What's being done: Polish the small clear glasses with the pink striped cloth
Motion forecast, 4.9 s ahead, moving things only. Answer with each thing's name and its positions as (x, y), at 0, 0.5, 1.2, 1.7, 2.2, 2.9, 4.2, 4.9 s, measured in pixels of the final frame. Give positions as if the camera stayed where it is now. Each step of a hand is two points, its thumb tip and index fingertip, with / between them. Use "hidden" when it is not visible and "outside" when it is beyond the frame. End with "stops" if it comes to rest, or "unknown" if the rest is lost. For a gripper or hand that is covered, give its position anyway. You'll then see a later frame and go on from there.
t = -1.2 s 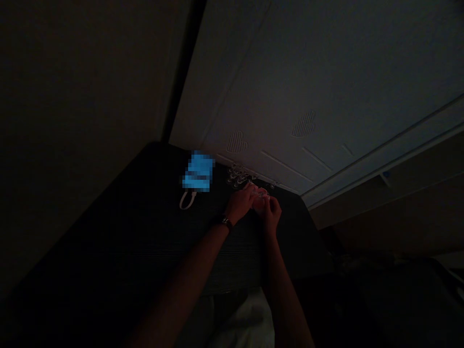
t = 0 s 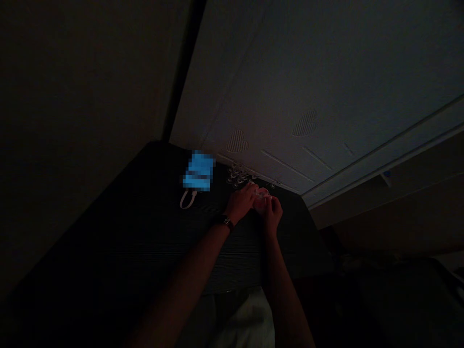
left hand: (255, 196)/(259, 187) (254, 193)/(252, 186) (257, 198)/(256, 191) (257, 198)/(264, 192) (255, 197)/(255, 198) (258, 198)/(260, 193) (259, 199)/(258, 187) (255, 196)/(256, 191)
right hand: (270, 199)/(265, 200) (267, 199)/(263, 197) (265, 199)/(270, 193) (267, 199)/(267, 197) (268, 199)/(270, 195) (261, 201)/(263, 197) (259, 201)/(258, 196) (258, 199)/(256, 195)

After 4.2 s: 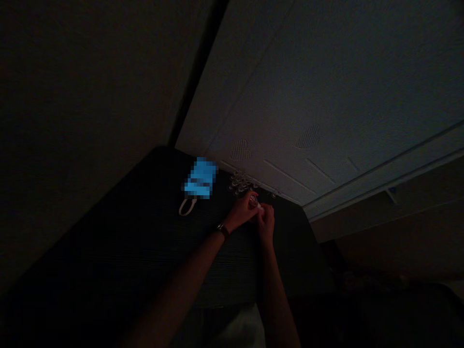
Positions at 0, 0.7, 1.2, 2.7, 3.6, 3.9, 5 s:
pink striped cloth: (257, 205) (252, 211) (251, 214) (255, 211) (254, 218) (253, 218) (257, 221)
left hand: (258, 210)/(258, 197) (254, 206)/(256, 200) (252, 206)/(249, 205) (250, 197)/(247, 197) (260, 197)/(256, 198) (258, 196)/(254, 196) (261, 207)/(261, 198)
right hand: (258, 211)/(258, 206) (258, 209)/(256, 205) (261, 208)/(256, 206) (272, 203)/(274, 197) (261, 211)/(263, 200) (260, 213)/(258, 204) (266, 210)/(265, 202)

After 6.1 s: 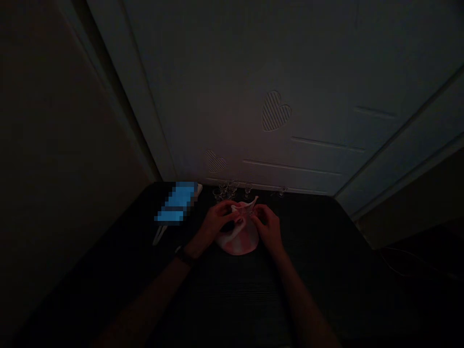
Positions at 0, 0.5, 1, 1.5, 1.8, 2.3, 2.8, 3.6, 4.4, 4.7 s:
right hand: (251, 216)/(253, 211) (252, 217)/(254, 204) (254, 217)/(255, 221) (254, 219)/(250, 208) (254, 216)/(254, 219) (252, 218)/(251, 206) (252, 217)/(252, 210) (255, 214)/(253, 228) (254, 213)/(251, 226) (259, 210)/(252, 211)

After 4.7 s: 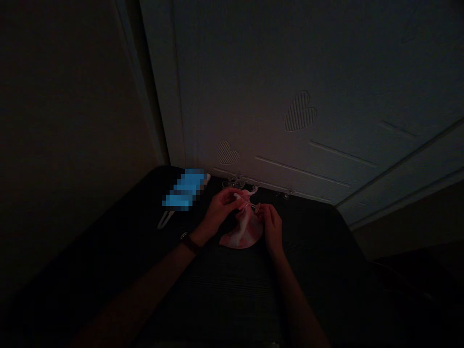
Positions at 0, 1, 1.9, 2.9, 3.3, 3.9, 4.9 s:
pink striped cloth: (243, 225) (253, 217) (247, 223) (259, 227) (261, 224) (255, 229) (253, 228)
small clear glass: (245, 204) (247, 206) (244, 206) (252, 211) (253, 212) (253, 206) (254, 203)
left hand: (244, 203)/(243, 195) (245, 204)/(243, 197) (245, 207)/(245, 201) (254, 216)/(254, 208) (253, 212)/(253, 204) (252, 208)/(248, 196) (249, 207)/(247, 194)
right hand: (266, 209)/(258, 209) (270, 209)/(267, 211) (258, 210)/(255, 205) (268, 210)/(263, 212) (279, 210)/(270, 211) (264, 214)/(263, 202) (266, 212)/(264, 211)

